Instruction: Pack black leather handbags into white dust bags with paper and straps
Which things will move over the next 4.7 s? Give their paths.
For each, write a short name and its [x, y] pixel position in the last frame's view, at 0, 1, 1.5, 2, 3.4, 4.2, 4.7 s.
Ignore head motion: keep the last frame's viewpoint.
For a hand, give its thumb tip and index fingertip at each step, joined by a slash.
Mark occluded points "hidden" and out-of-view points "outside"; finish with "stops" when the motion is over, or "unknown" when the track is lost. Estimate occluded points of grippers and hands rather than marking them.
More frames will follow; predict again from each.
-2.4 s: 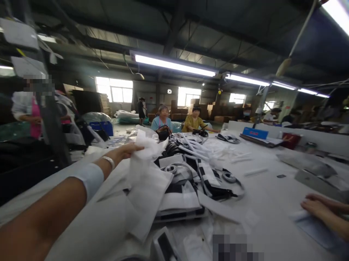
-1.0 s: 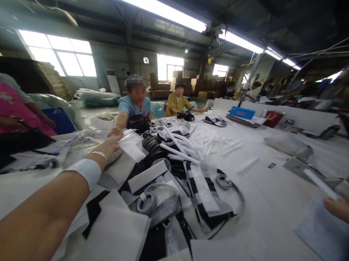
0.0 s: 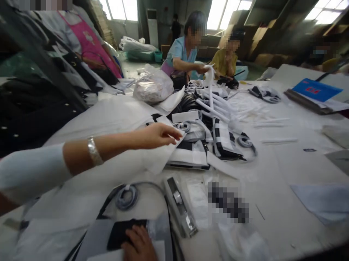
left hand: [177, 141]/[182, 137] outside outside unknown

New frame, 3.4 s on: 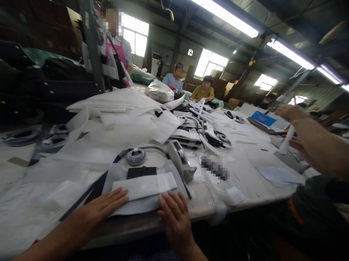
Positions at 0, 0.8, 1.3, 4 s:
left hand: [104, 208]/[129, 198] [113, 211]/[130, 199] [114, 211]/[129, 196] unknown
right hand: [164, 211]/[159, 201] [117, 172]/[118, 167] [117, 166]/[121, 166] [121, 171]/[119, 163]

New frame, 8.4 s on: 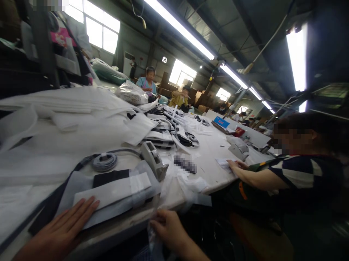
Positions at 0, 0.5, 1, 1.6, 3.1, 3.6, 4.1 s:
black handbag in translucent wrapping: [111, 191] [111, 191] [110, 184] [110, 175] [104, 193] stops
folded white foam sheet: [113, 191] [113, 189] [112, 180] [113, 164] [104, 195] stops
clear plastic strip: [137, 184] [137, 184] [137, 184] [130, 159] [129, 185] stops
clear plastic strip: [155, 214] [104, 238] [112, 223] hidden [119, 172] [93, 166] [76, 162]
left hand: [74, 226]/[96, 206] [88, 227]/[97, 201] [67, 217]/[92, 192] [69, 198]/[84, 175] unknown
right hand: [150, 220]/[150, 223] [103, 231]/[106, 222] [107, 224]/[105, 224] [68, 190]/[53, 201] [122, 174]/[118, 174] [98, 159]/[90, 160] [94, 160]/[64, 156]

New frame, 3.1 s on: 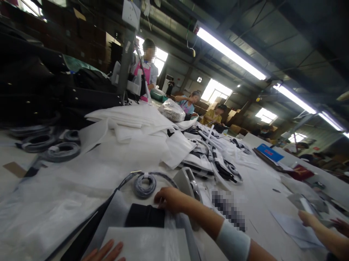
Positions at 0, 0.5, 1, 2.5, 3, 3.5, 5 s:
clear plastic strip: [156, 201] [135, 185] [129, 187] [148, 189] [138, 185] [129, 189] [126, 201]
right hand: [159, 205]/[155, 203] [141, 179]/[134, 177] [143, 187]/[122, 178] [156, 211]/[154, 207] [140, 200]/[145, 190] [134, 197]/[134, 188] outside

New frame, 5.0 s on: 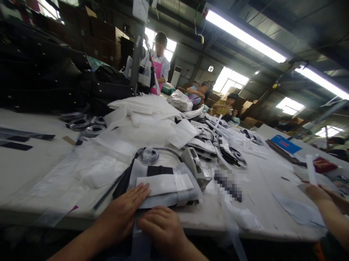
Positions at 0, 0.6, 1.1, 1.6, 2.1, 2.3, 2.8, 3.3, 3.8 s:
clear plastic strip: [143, 163] [148, 155] [142, 156] [141, 161] [141, 178] [139, 180] [141, 180] [145, 184] [143, 184]
right hand: [143, 224]/[136, 224] [151, 151]/[151, 153] [139, 151]/[141, 153] [141, 161]/[139, 164] [140, 189]/[134, 190] [138, 190]/[132, 188] [141, 195]/[134, 195] [147, 204]/[140, 203] [143, 213]/[137, 212]

